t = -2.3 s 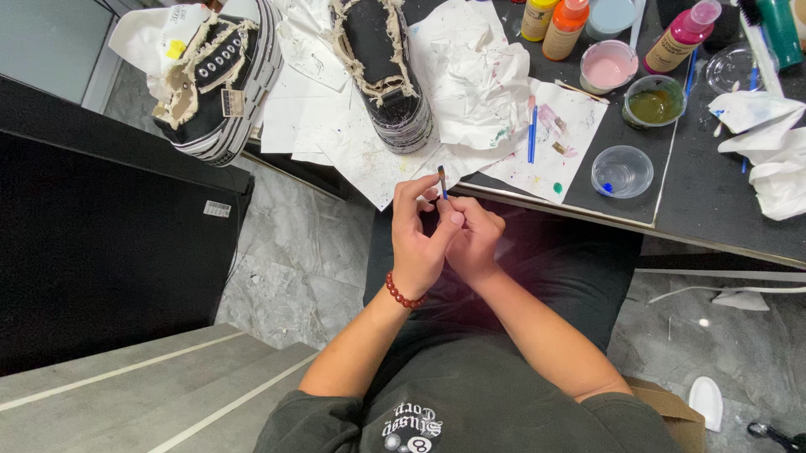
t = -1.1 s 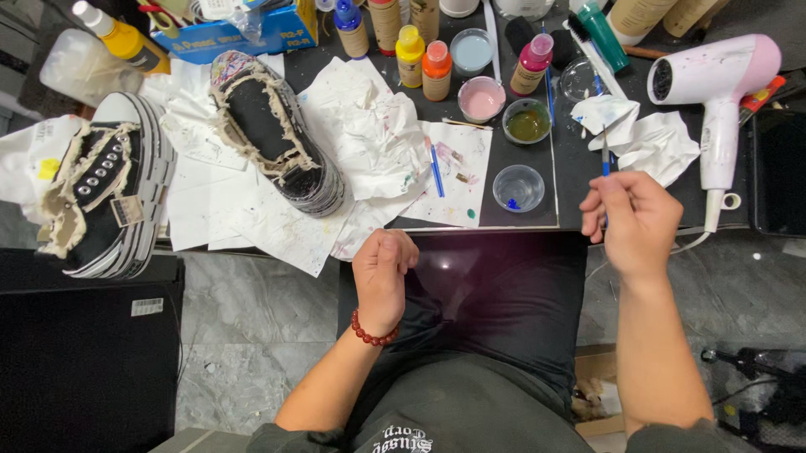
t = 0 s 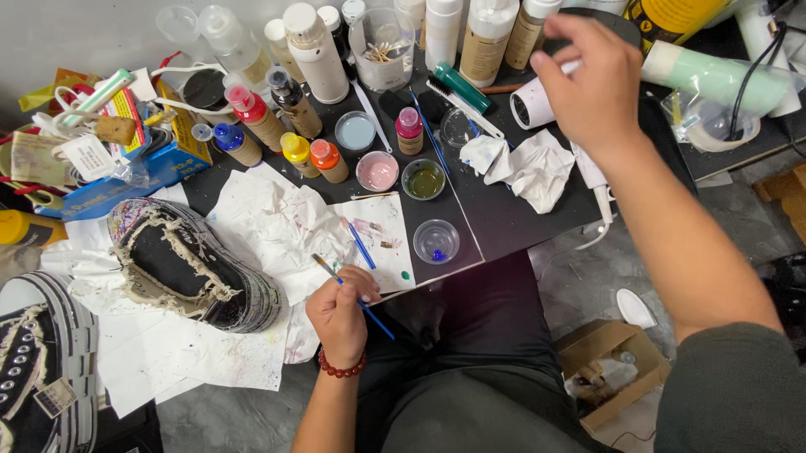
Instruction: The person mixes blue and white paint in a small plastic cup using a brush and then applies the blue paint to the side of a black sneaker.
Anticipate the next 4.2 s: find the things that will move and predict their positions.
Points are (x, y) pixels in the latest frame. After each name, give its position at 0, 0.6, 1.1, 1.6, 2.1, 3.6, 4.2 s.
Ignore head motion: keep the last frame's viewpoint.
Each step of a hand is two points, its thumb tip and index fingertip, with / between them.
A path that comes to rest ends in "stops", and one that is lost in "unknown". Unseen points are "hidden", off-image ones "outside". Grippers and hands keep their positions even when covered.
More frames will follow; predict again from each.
long blue paintbrush: (354, 297) (354, 294) (357, 291) (345, 312) (364, 327) (365, 319) (357, 292)
white paint bottle with tan label: (487, 40) (490, 35) (510, 33) (514, 112) (518, 213) (545, 213) (519, 209)
left hand: (349, 283)/(366, 300) (358, 283)/(370, 301) (361, 280)/(373, 299) (336, 306)/(356, 319) (378, 326)/(381, 335) (368, 309)/(380, 320) (373, 287)/(365, 298)
right hand: (537, 63)/(543, 30) (487, 1)/outside outside unknown

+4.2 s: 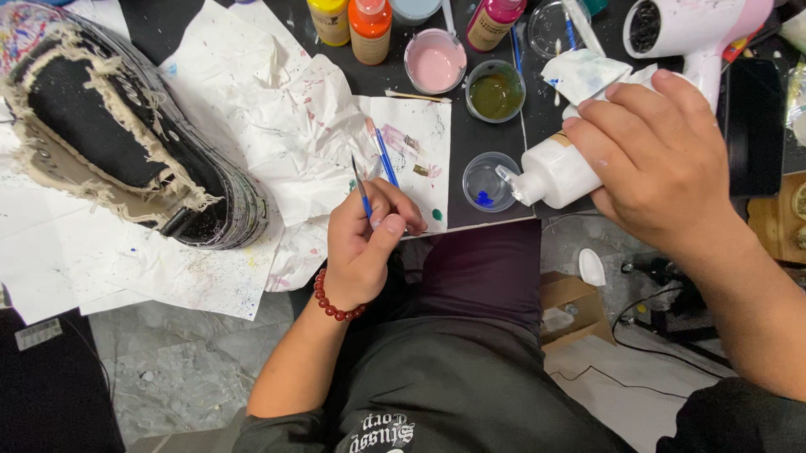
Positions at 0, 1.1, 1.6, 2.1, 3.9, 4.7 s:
long blue paintbrush: (371, 219) (373, 221) (373, 220) (370, 216) (394, 238) (660, 278)
white paint bottle with tan label: (592, 154) (592, 124) (600, 126) (593, 160) outside outside
left hand: (397, 218)/(379, 227) (391, 223)/(380, 231) (388, 224)/(381, 230) (388, 224)/(382, 233) (387, 230)/(417, 242) (510, 266)/(511, 228)
right hand: (592, 152)/(572, 119) (574, 131)/(557, 116) (587, 132)/(567, 113) (593, 166)/(578, 122) outside (674, 297)/(635, 255)

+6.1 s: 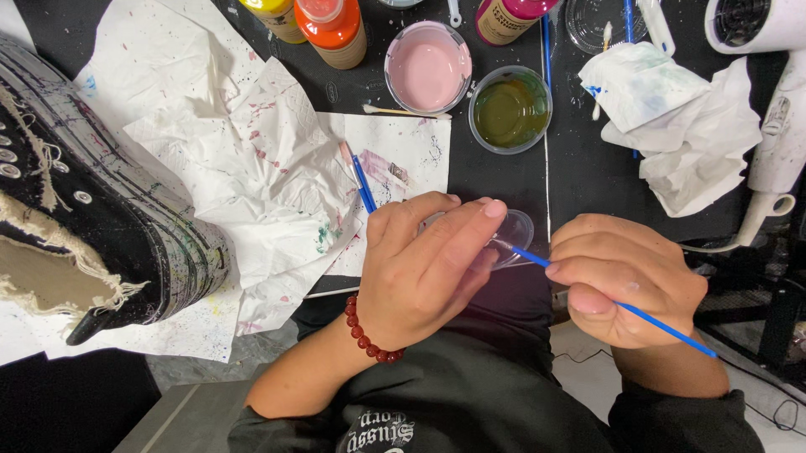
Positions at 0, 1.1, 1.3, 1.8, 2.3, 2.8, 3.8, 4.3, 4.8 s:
long blue paintbrush: (596, 292) (592, 303) (592, 305) (597, 300) (583, 308) (625, 394) outside outside outside
small clear plastic cup with blue paint: (494, 238) (494, 249) (494, 252) (492, 250) (493, 256) (516, 343) (459, 427) (442, 424) (433, 421)
left hand: (484, 251)/(496, 202) (488, 252)/(502, 211) (488, 255)/(501, 213) (489, 255)/(501, 213) (488, 257)/(502, 219) (498, 306)/(513, 306) (476, 355)/(435, 392) (466, 348)/(427, 397) (458, 342)/(417, 401)
right hand: (556, 299)/(556, 261) (573, 288)/(568, 264) (576, 291)/(570, 267) (565, 293)/(565, 269) (568, 303)/(566, 276) (592, 387)/(587, 346) outside/(544, 417) outside/(521, 421) outside/(511, 420)

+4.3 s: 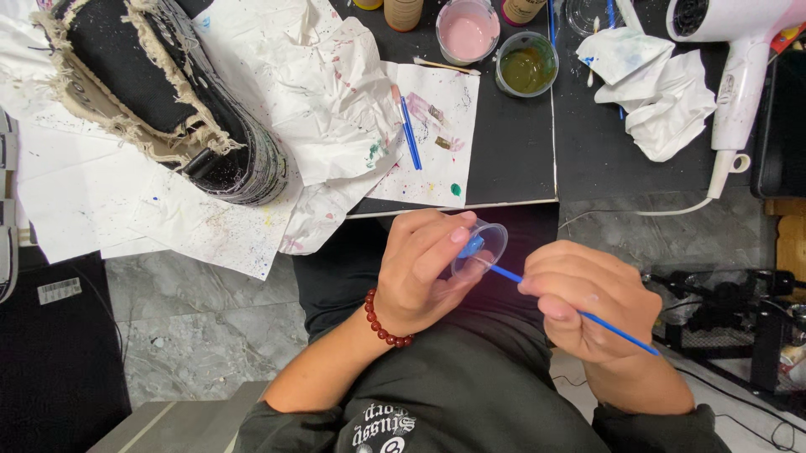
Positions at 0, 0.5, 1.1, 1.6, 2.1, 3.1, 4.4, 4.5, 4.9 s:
left hand: (487, 250)/(465, 229) (480, 247)/(457, 235) (479, 246)/(456, 236) (474, 243)/(457, 237) (475, 245)/(451, 236) (489, 268)/(453, 233) (486, 262)/(452, 230) (485, 261)/(454, 229) (481, 253)/(457, 229)
right hand: (543, 289)/(537, 271) (531, 294)/(529, 278) (530, 285)/(531, 275) (527, 282)/(529, 275) (529, 288)/(528, 278) (535, 326)/(535, 290) (531, 315)/(535, 282) (528, 313)/(533, 282) (535, 292)/(533, 275)

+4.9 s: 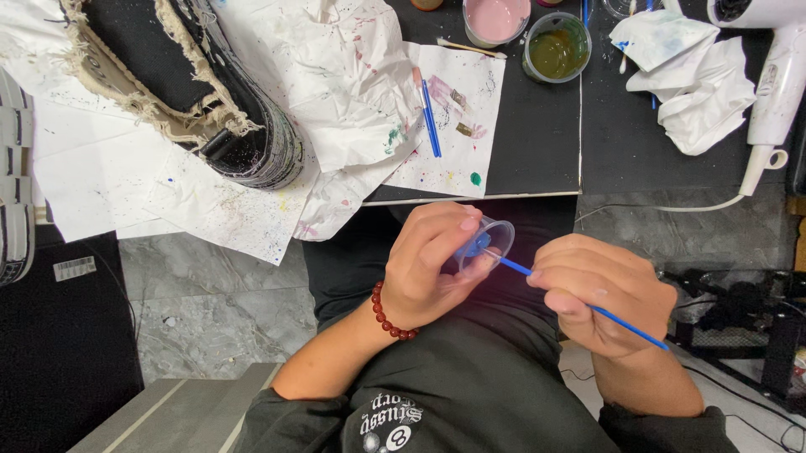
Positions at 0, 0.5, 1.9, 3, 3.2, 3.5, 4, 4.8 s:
long blue paintbrush: (569, 294) (568, 288) (566, 291) (566, 296) (567, 296) (568, 293) (574, 304) (577, 311)
left hand: (494, 246)/(473, 219) (494, 240)/(478, 225) (490, 239)/(478, 225) (490, 240)/(476, 225) (493, 239)/(472, 225) (494, 243)/(464, 224) (489, 253)/(457, 217) (491, 262)/(467, 221)
right hand: (553, 287)/(550, 270) (540, 276)/(542, 269) (527, 282)/(539, 271) (536, 274)/(542, 269) (539, 279)/(542, 269) (537, 297)/(542, 278) (537, 312)/(541, 280) (544, 325)/(548, 285)

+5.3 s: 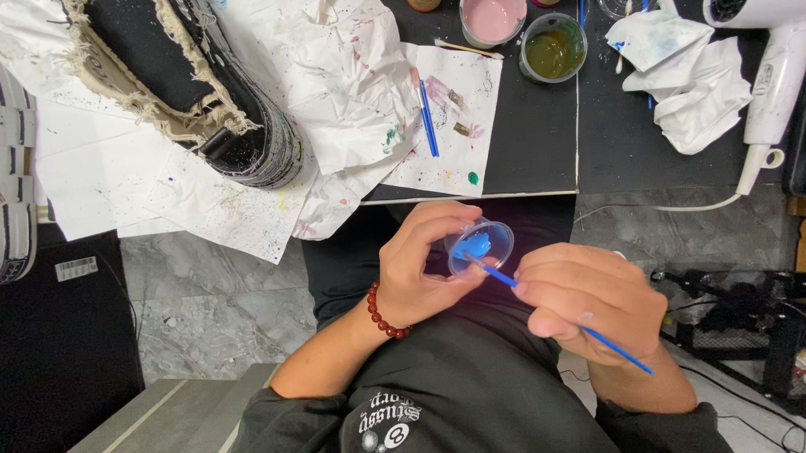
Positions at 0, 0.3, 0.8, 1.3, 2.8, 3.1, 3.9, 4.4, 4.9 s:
long blue paintbrush: (557, 311) (563, 306) (569, 292) (555, 298) (560, 288) (552, 287) (561, 286) (571, 303) (608, 270)
left hand: (487, 259)/(466, 221) (490, 252)/(466, 222) (489, 246)/(469, 224) (487, 245)/(465, 223) (484, 244)/(462, 220) (483, 245)/(466, 218) (488, 241)/(464, 221) (486, 253)/(463, 218) (488, 252)/(465, 214)
right hand: (521, 328)/(528, 288) (537, 314)/(541, 280) (538, 288)/(541, 268) (528, 294)/(534, 275) (533, 276)/(533, 263) (537, 278)/(532, 263) (536, 293)/(534, 265) (548, 303)/(542, 273) (603, 264)/(577, 247)

